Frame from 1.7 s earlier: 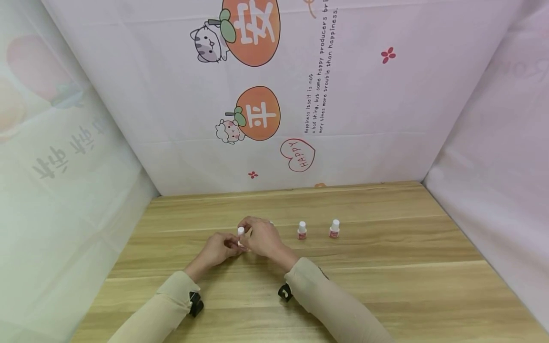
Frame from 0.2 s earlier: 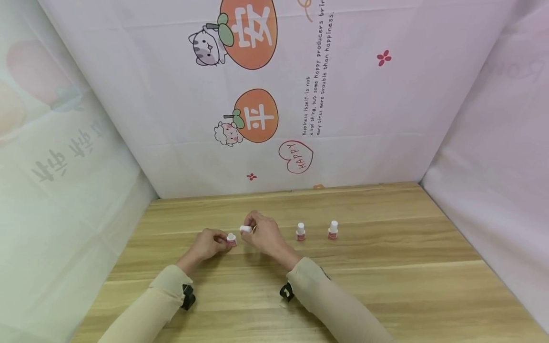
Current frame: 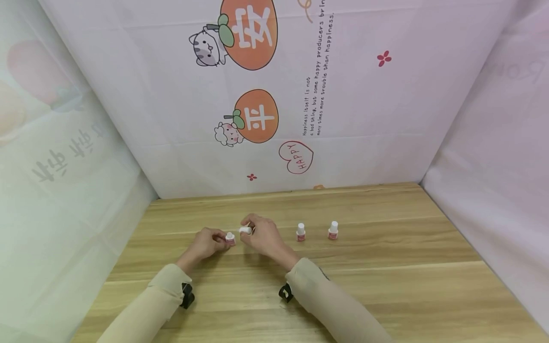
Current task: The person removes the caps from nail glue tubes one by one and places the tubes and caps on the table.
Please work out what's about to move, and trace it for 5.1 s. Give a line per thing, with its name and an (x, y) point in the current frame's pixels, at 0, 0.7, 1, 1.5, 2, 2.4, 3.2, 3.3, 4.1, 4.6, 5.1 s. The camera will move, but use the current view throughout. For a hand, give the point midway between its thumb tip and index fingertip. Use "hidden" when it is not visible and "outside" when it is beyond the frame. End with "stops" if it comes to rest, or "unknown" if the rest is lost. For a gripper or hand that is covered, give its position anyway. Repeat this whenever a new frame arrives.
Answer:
left hand: (233, 244) (231, 240) (232, 240) (230, 243) (228, 247) (227, 246) (227, 248) (227, 248) (231, 253) (235, 253) (240, 254)
right hand: (247, 230) (246, 233) (244, 234) (246, 235) (245, 235) (246, 235) (249, 236) (250, 236) (251, 244) (251, 248) (254, 249)

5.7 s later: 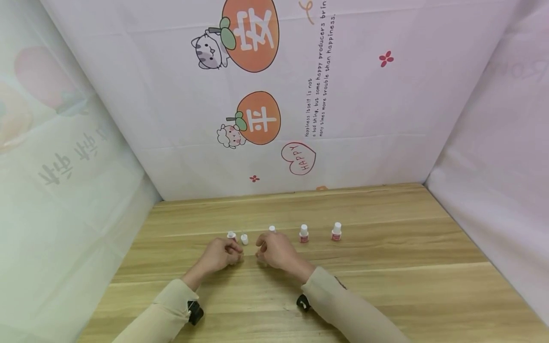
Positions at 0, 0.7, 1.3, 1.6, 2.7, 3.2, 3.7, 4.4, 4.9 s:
small nail glue bottle with pink label and white cap: (272, 230) (272, 230) (272, 230) (272, 230) (272, 230) (272, 235) (271, 236) (270, 242) (268, 244)
left hand: (245, 255) (251, 254) (258, 252) (262, 254) (263, 254) (265, 253) (267, 252) stops
right hand: (262, 251) (269, 250) (276, 249) (277, 247) (282, 233) (277, 229) (276, 230) (275, 238) (273, 240)

